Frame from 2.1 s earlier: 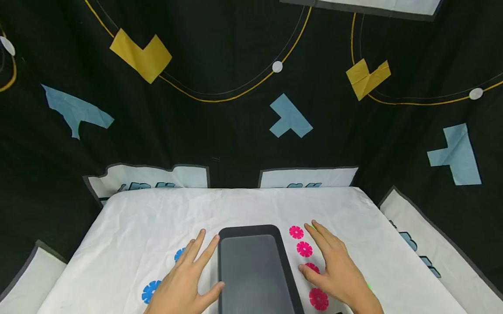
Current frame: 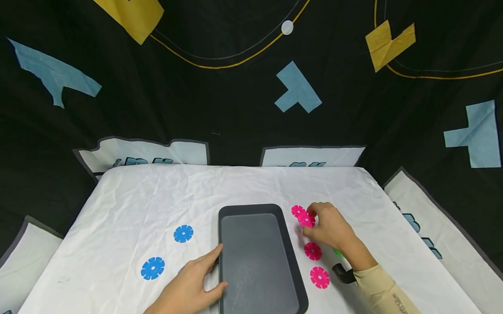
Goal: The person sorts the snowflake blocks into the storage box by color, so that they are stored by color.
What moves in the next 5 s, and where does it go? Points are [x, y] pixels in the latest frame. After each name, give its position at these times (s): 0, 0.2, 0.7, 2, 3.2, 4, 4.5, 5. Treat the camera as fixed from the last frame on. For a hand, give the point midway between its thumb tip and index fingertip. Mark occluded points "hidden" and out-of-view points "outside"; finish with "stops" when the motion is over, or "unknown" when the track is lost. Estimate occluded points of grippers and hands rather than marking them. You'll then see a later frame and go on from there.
pink snowflake block: [307, 220] [301, 218] [283, 218] [239, 224] [231, 227] stops
right hand: [298, 222] [293, 220] [278, 219] [234, 224] [231, 224] [257, 208] [280, 205] [291, 212]

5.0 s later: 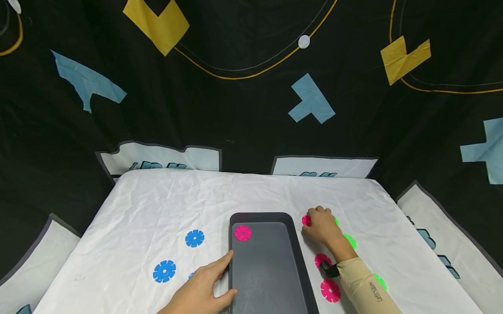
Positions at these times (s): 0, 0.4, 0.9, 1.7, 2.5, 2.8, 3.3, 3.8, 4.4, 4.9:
pink snowflake block: [308, 221] [307, 222] [308, 225] [296, 223] [267, 234] [257, 241] [247, 252] [242, 252] stops
right hand: [301, 221] [302, 225] [302, 227] [290, 224] [260, 235] [251, 241] [240, 252] [236, 252] [250, 241] [274, 237]

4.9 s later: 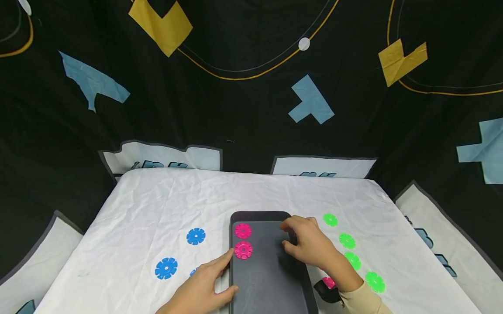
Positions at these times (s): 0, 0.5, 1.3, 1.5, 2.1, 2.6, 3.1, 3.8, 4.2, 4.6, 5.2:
pink snowflake block: [322, 259] [322, 259] [323, 260] [323, 261] [322, 258] [313, 253] [300, 253] [269, 254] [252, 263] [246, 273] [244, 274]
right hand: [274, 235] [301, 237] [316, 262] [317, 263] [316, 259] [309, 254] [296, 254] [265, 255] [248, 262] [242, 273] [241, 270]

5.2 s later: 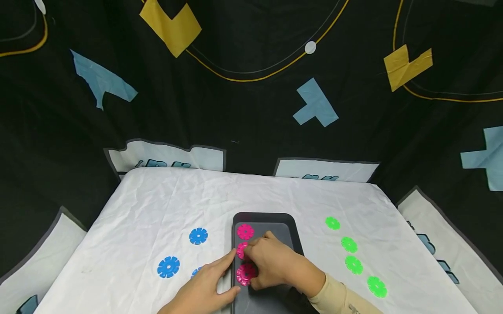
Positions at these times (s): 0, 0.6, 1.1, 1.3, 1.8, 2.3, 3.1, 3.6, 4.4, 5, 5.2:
pink snowflake block: [332, 291] [332, 291] [332, 291] [332, 291] [332, 291] [332, 291] [333, 291] [328, 288] [328, 271] [311, 262] [302, 264]
right hand: [243, 271] [264, 261] [294, 257] [307, 257] [322, 270] [323, 288] [322, 294] [316, 290] [319, 270] [302, 262] [294, 264]

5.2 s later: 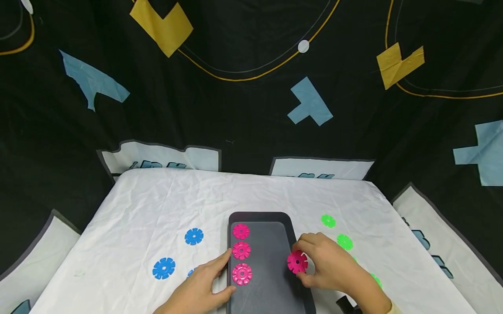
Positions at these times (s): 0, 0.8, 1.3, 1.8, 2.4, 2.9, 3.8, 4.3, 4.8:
pink snowflake block: [297, 263] [259, 288] [249, 302] stops
right hand: [289, 262] [252, 288] [240, 300] [243, 292] [271, 255] [297, 231] [319, 222] [317, 227] [314, 225]

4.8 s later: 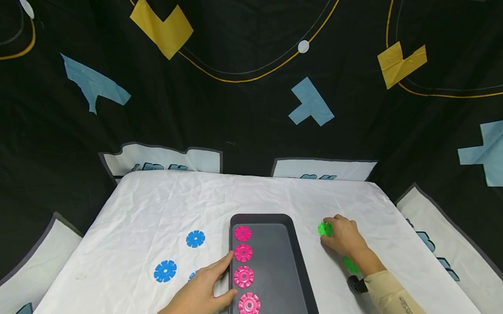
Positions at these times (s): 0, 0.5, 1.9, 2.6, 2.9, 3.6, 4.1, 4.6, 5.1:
green snowflake block: [325, 229] [319, 227] [278, 219] [261, 231] stops
right hand: [316, 227] [310, 226] [269, 220] [252, 232] [249, 231] [253, 234] [258, 228] [272, 229] [293, 230]

